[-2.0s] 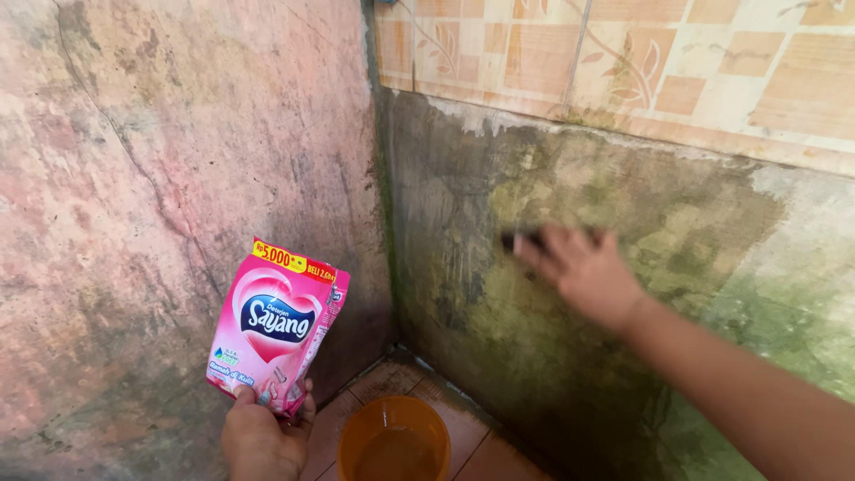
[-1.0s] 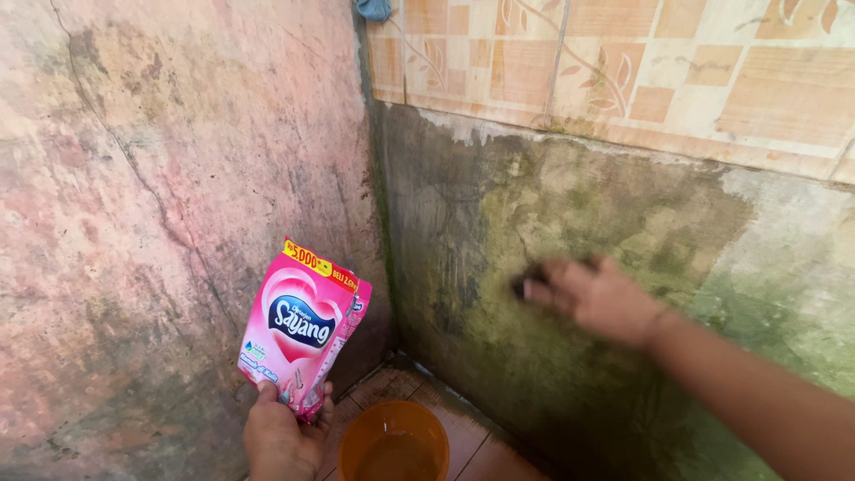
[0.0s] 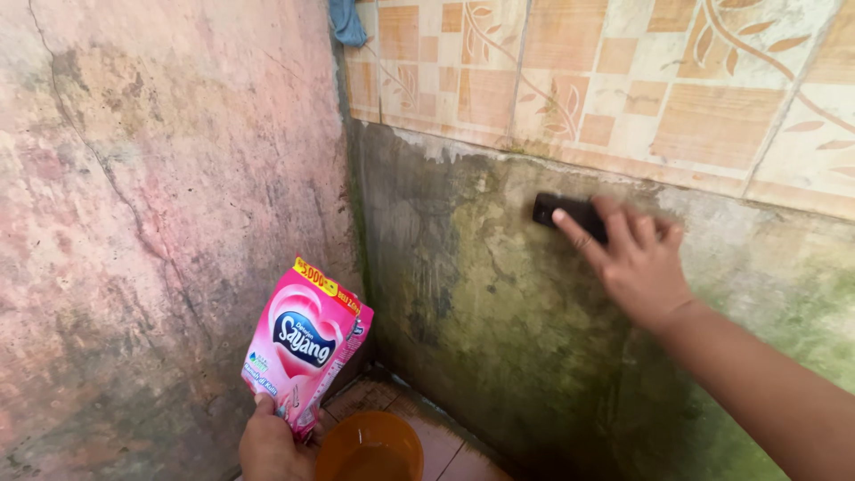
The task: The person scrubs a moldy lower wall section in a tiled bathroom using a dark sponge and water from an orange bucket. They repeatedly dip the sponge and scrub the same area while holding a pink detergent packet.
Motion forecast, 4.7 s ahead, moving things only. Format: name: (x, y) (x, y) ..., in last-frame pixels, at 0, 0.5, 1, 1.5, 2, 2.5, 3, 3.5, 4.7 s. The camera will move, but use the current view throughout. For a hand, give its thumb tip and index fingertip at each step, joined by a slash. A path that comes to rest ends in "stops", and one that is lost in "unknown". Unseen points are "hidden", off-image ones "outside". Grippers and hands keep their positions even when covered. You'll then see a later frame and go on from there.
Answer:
pink detergent packet: (306, 345) (311, 344) (317, 346) (317, 348) (297, 344) (299, 344) (296, 349) (293, 345) (276, 339)
black scrub brush: (572, 216) (583, 246) (570, 336) (591, 284) (637, 209) (567, 338) (552, 335) (557, 202) (483, 222)
left hand: (261, 392)/(287, 385) (266, 394)/(292, 389) (272, 394)/(300, 389) (273, 396)/(303, 386) (252, 395)/(285, 387) (255, 396)/(287, 387) (250, 401)/(281, 391) (251, 394)/(282, 389) (237, 393)/(267, 386)
right hand: (615, 250)/(560, 218) (635, 277)/(567, 252) (618, 347)/(554, 335) (656, 314)/(585, 287) (671, 250)/(633, 211) (617, 353)/(550, 338) (596, 351)/(536, 335) (605, 242)/(542, 204) (521, 251)/(480, 223)

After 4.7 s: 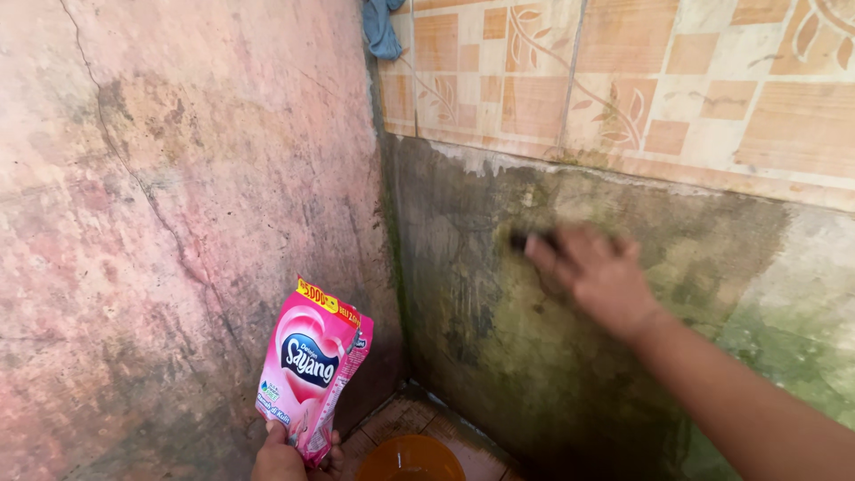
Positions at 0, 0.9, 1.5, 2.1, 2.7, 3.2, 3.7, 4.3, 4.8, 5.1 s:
pink detergent packet: (313, 366) (310, 368) (252, 410) outside stops
black scrub brush: (536, 242) (497, 222) (498, 278) (523, 316) (592, 287) (668, 256) (612, 381) (630, 409) (677, 317) (656, 435)
left hand: (273, 421)/(303, 412) (272, 421)/(309, 411) (233, 464)/(251, 455) (166, 442)/(236, 387) (164, 442)/(257, 376) (165, 447)/(266, 380) (136, 462)/(249, 383) (172, 443)/(270, 379) (238, 413)/(284, 383) (232, 421)/(280, 385)
right hand: (579, 274)/(533, 243) (539, 256)/(489, 223) (522, 300)/(487, 273) (577, 329)/(518, 313) (641, 320)/(577, 293) (718, 300)/(647, 261) (677, 404)/(599, 376) (686, 422)/(612, 405) (749, 376)/(661, 327) (702, 454)/(629, 429)

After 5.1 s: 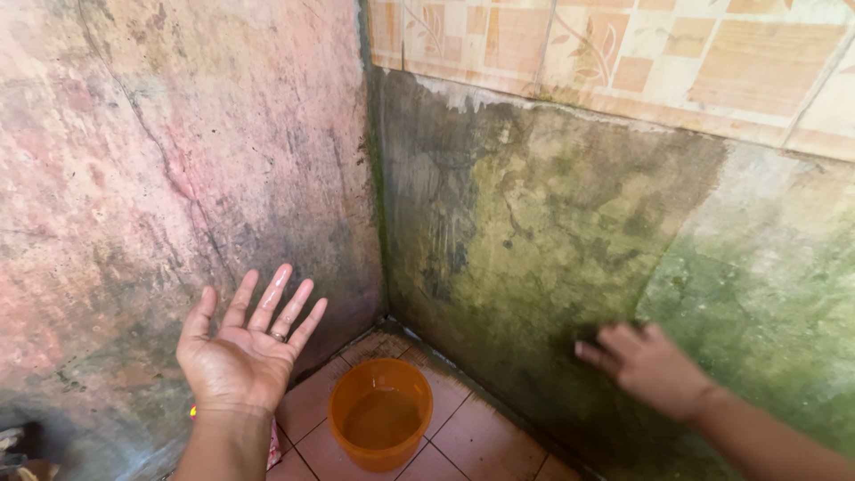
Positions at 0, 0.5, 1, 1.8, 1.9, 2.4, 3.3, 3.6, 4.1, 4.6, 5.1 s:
black scrub brush: (593, 342) (599, 297) (636, 210) (627, 198) (593, 246) (615, 218) (653, 236) (609, 343) (579, 244) (555, 244) (509, 262)
left hand: (210, 289)/(255, 272) (212, 290)/(258, 275) (222, 281)/(266, 267) (226, 282)/(269, 267) (226, 283)/(269, 268) (225, 282)/(269, 268) (232, 280)/(275, 268) (226, 286)/(270, 270) (229, 284)/(269, 271) (246, 290)/(282, 274) (314, 355)/(307, 375)
right hand: (630, 358)/(571, 336) (635, 335)/(602, 304) (671, 239)/(620, 202) (664, 245)/(602, 206) (643, 285)/(576, 250) (650, 263)/(590, 227) (704, 284)/(643, 250) (639, 366)/(583, 347) (629, 278)/(568, 245) (602, 273)/(545, 244) (526, 284)/(503, 258)

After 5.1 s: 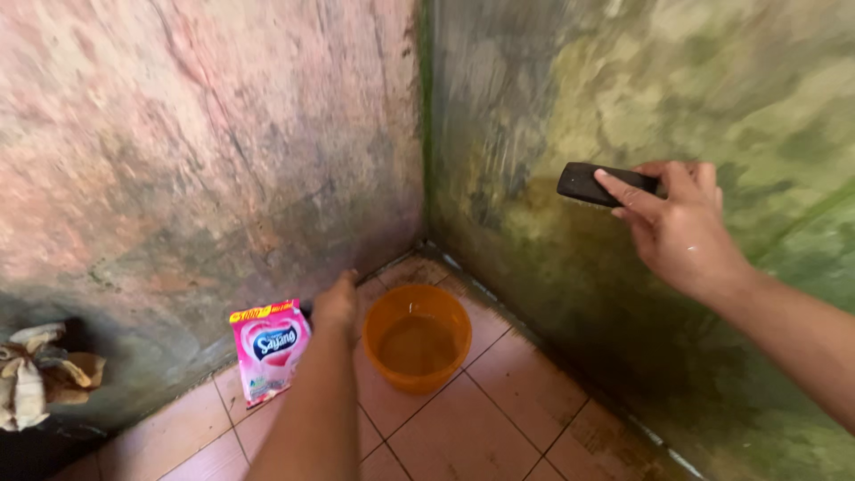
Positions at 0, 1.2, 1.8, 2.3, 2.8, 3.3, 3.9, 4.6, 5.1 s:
black scrub brush: (608, 186) (553, 242) (617, 177) (708, 245) (821, 159) outside (762, 252) (733, 217) (570, 324)
orange plastic bucket: (417, 337) (476, 237) (555, 251) (518, 229) (536, 231) (516, 223) (511, 220) (534, 231) (569, 273)
left hand: (352, 276)/(344, 295) (430, 225)/(417, 179) (485, 232)/(440, 183) (449, 238)/(414, 200) (462, 238)/(425, 198) (449, 241)/(409, 198) (440, 240)/(399, 196) (461, 245)/(421, 196) (520, 272)/(481, 227)
right hand: (628, 216)/(602, 180) (571, 262)/(553, 227) (646, 206)/(621, 164) (747, 278)/(684, 232) outside/(803, 163) outside (853, 298)/(738, 256) (774, 274)/(734, 207) (592, 335)/(577, 299)

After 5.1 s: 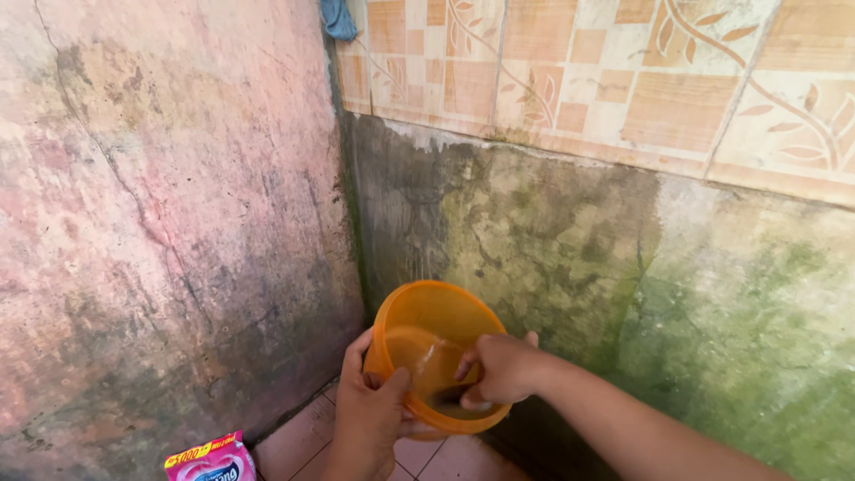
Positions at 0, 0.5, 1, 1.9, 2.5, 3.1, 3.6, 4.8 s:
black scrub brush: (457, 397) (520, 276) (534, 200) (467, 199) (458, 180) (436, 208) (448, 333) (498, 239)
orange plastic bucket: (436, 357) (396, 329) (356, 321) (331, 318) (332, 324) (328, 331) (317, 333) (340, 334)
left hand: (407, 361)/(383, 335) (354, 344)/(329, 322) (313, 341)/(288, 325) (289, 338)/(261, 325) (290, 340)/(266, 329) (288, 344)/(261, 337) (278, 348)/(253, 338) (296, 349)/(269, 336)
right hand: (470, 401)/(462, 378) (567, 301)/(519, 276) (572, 234)/(526, 196) (518, 230)/(461, 202) (500, 217)/(451, 180) (464, 232)/(429, 206) (454, 346)/(439, 333) (553, 264)/(489, 237)

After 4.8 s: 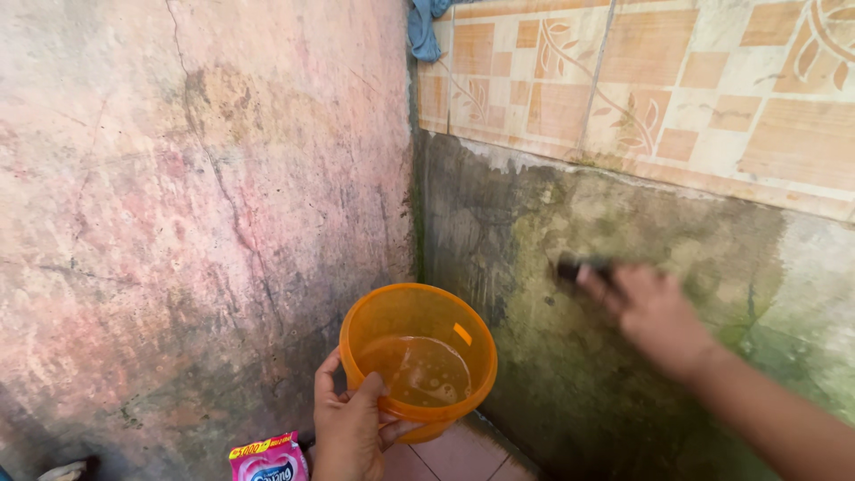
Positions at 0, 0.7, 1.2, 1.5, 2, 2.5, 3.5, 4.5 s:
black scrub brush: (586, 271) (628, 287) (511, 386) (532, 434) (724, 363) (851, 294) (768, 454) (833, 304)
orange plastic bucket: (418, 357) (433, 361) (500, 388) (534, 395) (551, 391) (562, 384) (547, 381) (539, 382)
left hand: (376, 369)/(349, 351) (391, 373)/(363, 348) (470, 410)/(447, 350) (505, 409)/(480, 353) (512, 399)/(483, 352) (518, 390)/(487, 356) (501, 393)/(468, 363) (496, 390)/(461, 362)
right hand: (648, 305)/(577, 268) (684, 317)/(622, 287) (532, 408)/(521, 367) (544, 447)/(527, 400) (823, 419)/(721, 364) outside/(847, 288) outside/(740, 446) outside/(807, 309)

